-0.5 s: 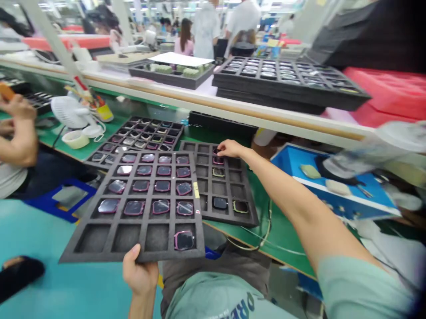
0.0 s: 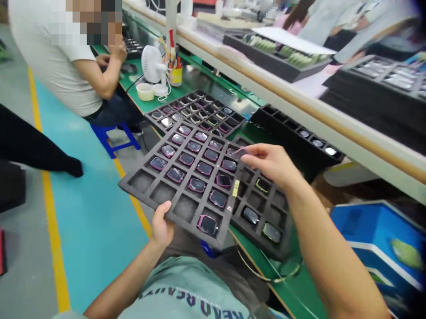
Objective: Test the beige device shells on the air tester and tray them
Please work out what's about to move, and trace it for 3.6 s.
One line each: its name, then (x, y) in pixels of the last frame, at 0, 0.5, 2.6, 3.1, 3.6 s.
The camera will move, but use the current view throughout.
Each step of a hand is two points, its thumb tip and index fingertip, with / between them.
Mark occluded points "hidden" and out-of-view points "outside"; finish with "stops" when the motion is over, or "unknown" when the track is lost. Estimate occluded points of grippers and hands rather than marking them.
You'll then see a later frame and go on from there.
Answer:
purple device shell: (238, 153) (183, 206) hidden hidden hidden
black device shell: (251, 215) (251, 215) (248, 187) (205, 141) hidden
purple device shell: hidden hidden (227, 123) (218, 128) (199, 139)
right hand: (238, 160)/(236, 156) (245, 170)/(242, 165) (245, 188)/(241, 184) (214, 132)/(214, 133) (204, 139)/(201, 137)

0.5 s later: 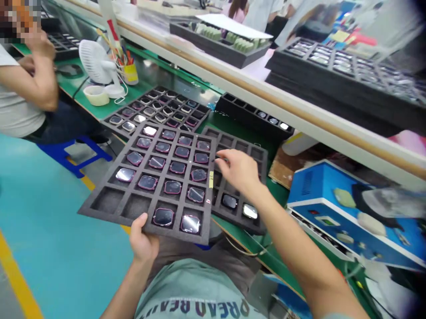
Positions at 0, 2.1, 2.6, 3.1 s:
black device shell: (230, 201) (224, 179) (176, 141) hidden
purple device shell: hidden (192, 120) (186, 126) (169, 141)
right hand: (219, 163)/(215, 159) (222, 180)/(217, 177) (184, 131)/(184, 131) (174, 140)/(171, 139)

